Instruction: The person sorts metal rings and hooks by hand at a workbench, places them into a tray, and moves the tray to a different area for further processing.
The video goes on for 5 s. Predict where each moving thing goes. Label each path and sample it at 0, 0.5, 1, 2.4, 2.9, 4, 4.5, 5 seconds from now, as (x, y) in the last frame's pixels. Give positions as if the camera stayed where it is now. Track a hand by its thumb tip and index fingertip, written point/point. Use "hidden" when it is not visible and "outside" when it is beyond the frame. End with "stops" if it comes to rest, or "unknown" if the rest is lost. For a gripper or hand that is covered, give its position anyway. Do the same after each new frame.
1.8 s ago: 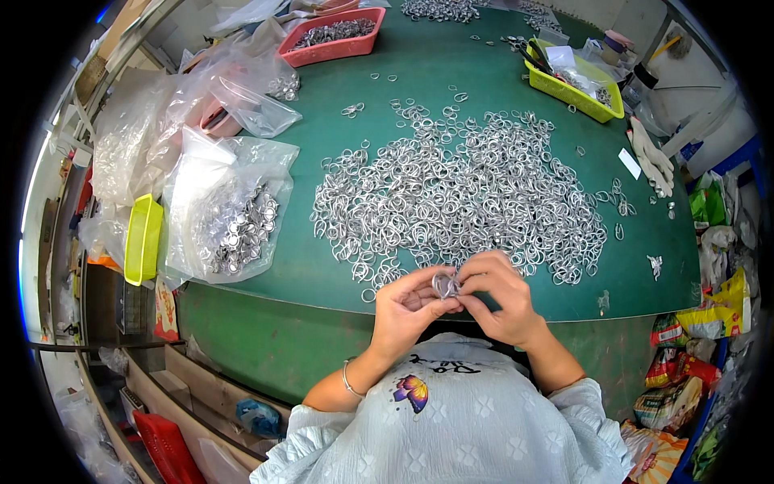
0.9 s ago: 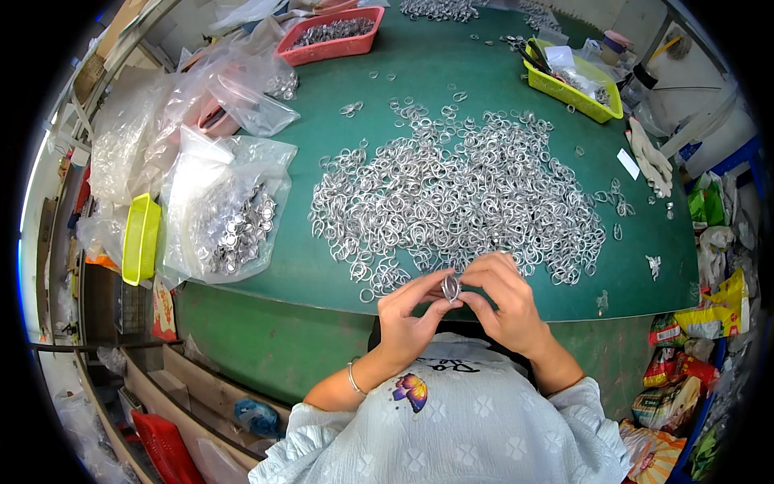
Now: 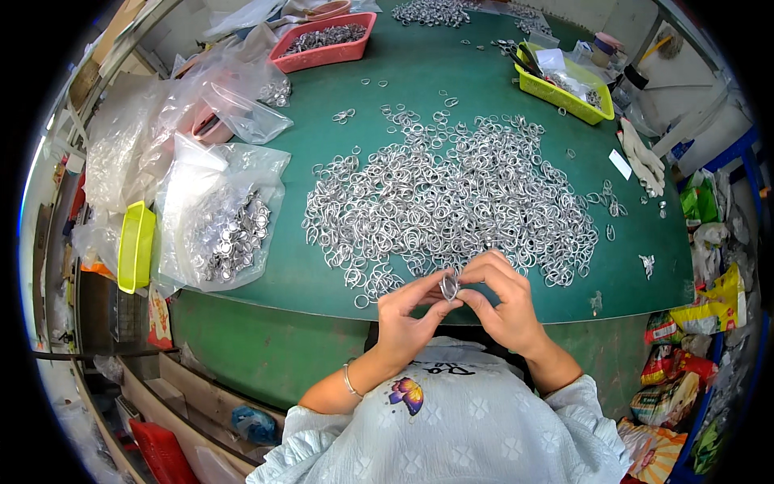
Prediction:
small bunch of metal rings: (449, 287) (468, 301) (458, 298) (461, 305) (457, 300) (463, 291) (505, 274) (528, 209)
left hand: (449, 300)/(449, 269) (465, 315)/(473, 292) (463, 310)/(474, 297) (449, 305)/(466, 304) (444, 300)/(462, 291) (456, 296)/(462, 281) (488, 290)/(493, 277) (418, 264)/(427, 256)
right hand: (461, 294)/(467, 283) (474, 290)/(473, 285) (467, 287)/(466, 283) (468, 298)/(466, 286) (466, 293)/(471, 284) (479, 292)/(484, 287) (514, 279)/(519, 275) (541, 200)/(539, 201)

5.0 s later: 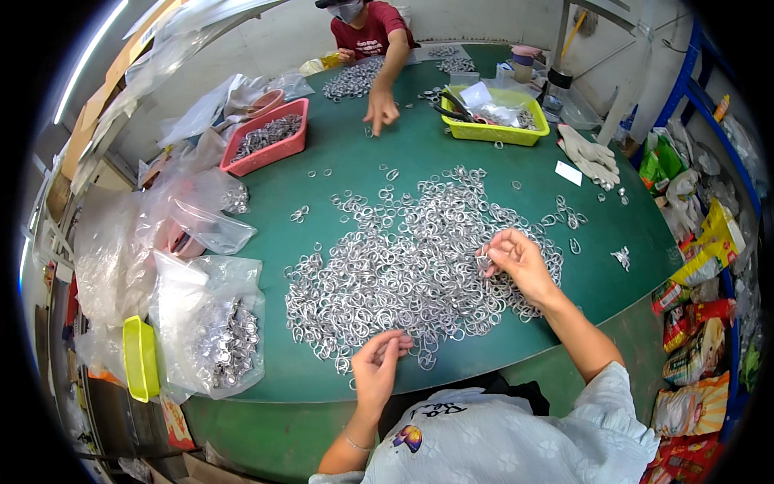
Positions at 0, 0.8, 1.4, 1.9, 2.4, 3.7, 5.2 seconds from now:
small bunch of metal rings: (484, 260) (388, 136) (387, 112) stops
single metal ring: (368, 131) (368, 131) (368, 131) (380, 129) (393, 127) (418, 380) hidden
left hand: (394, 341)/(401, 332) (330, 379)/(326, 370) (329, 380)/(329, 373) (330, 384)/(330, 377) (330, 381)/(330, 374) (388, 350)/(395, 339) (446, 402)/(450, 402)
right hand: (492, 249)/(491, 250) (385, 127)/(383, 127) (410, 144)/(412, 139) (353, 137)/(349, 135) (377, 118)/(373, 120) (422, 339)/(417, 331) (429, 376)/(426, 379)

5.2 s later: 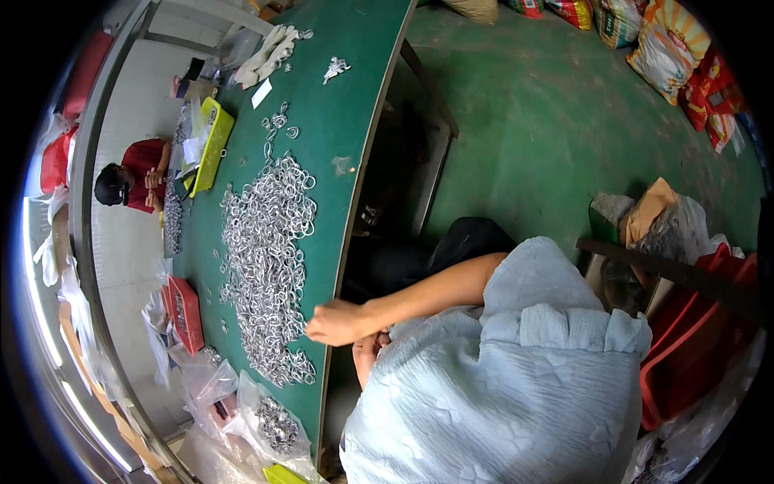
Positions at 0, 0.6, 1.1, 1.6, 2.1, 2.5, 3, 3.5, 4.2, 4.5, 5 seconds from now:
left hand: (371, 328)/(376, 323) (380, 323)/(382, 312) (379, 322)/(381, 310) (358, 345)/(361, 333) (307, 328)/(284, 323) (311, 335)/(289, 329) (320, 336)/(300, 328) (320, 332)/(302, 324) (321, 330)/(304, 325) (325, 331)/(305, 322) (318, 334)/(300, 325)
right hand: (314, 336)/(320, 337) (305, 238)/(307, 237) (309, 234)/(308, 232) (310, 231)/(309, 228) (311, 236)/(307, 233) (265, 245)/(257, 239) (275, 239)/(278, 237) (245, 223)/(238, 220) (274, 381)/(275, 377) (283, 288)/(284, 292) (360, 174)/(358, 180)

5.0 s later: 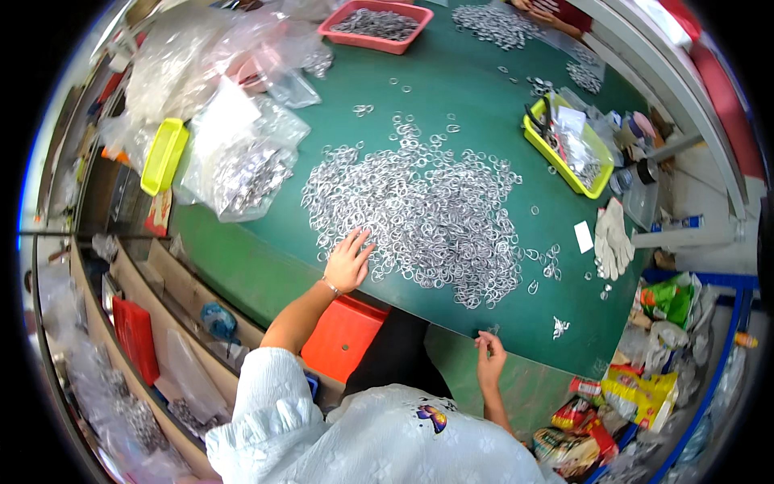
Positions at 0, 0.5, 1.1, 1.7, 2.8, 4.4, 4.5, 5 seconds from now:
left hand: (364, 262)/(373, 246) (358, 263)/(368, 246) (354, 261)/(364, 245) (355, 262)/(367, 245) (463, 417)/(442, 408) (438, 336)/(427, 324) stops
right hand: (484, 339)/(481, 334) (480, 354)/(477, 348) (475, 368)/(474, 362) (508, 366)/(506, 360) (484, 344)/(484, 345) (518, 217)/(524, 207) (518, 215)/(523, 205) (510, 218)/(512, 215)

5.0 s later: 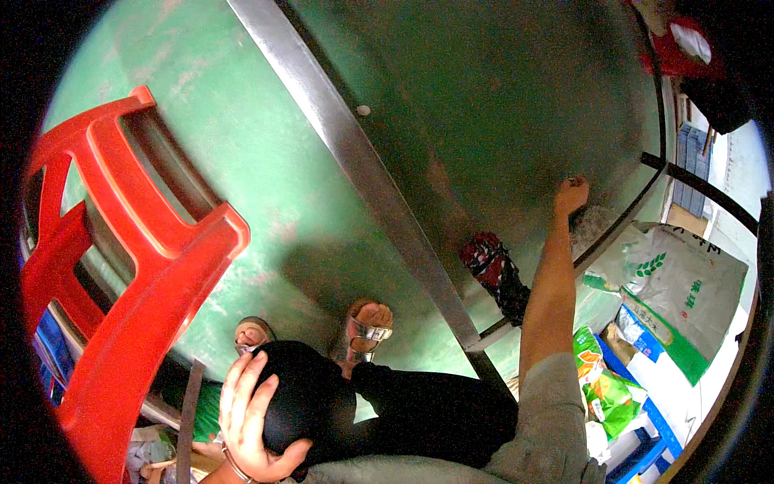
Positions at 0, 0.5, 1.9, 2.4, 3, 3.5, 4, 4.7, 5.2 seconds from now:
left hand: (309, 440)/(273, 379) (294, 434)/(266, 378) outside/(236, 461) unknown
right hand: (565, 172)/(568, 170) (379, 104)/(391, 107) unknown

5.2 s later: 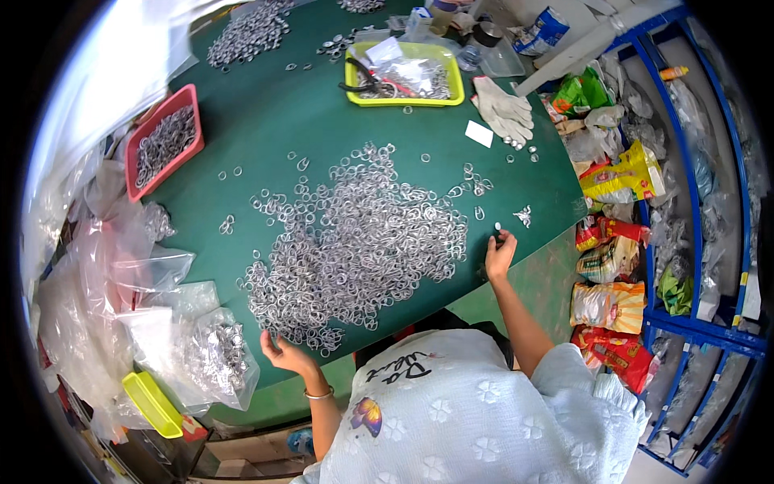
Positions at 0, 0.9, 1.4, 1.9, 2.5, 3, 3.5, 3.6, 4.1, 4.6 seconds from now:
small round metal disc: (497, 226) (531, 207) (547, 198) (547, 198) (546, 195) hidden hidden hidden (542, 189) (547, 194)
left hand: (279, 340)/(266, 333) (327, 346)/(322, 335) (336, 331)/(303, 338) (335, 326)/(303, 330) (335, 326)/(303, 331) (340, 326)/(307, 331) (343, 320)/(310, 326) (342, 323)/(310, 330) (335, 324)/(303, 330) (333, 322)/(306, 325)
right hand: (490, 239)/(498, 232) (534, 203)/(535, 202) (528, 206)/(531, 199) (524, 183)/(532, 176) (544, 200)/(546, 195) (510, 168)/(508, 163) (522, 184)/(523, 178) (526, 187)/(527, 182) (537, 189)/(541, 183) (422, 229)/(432, 208)

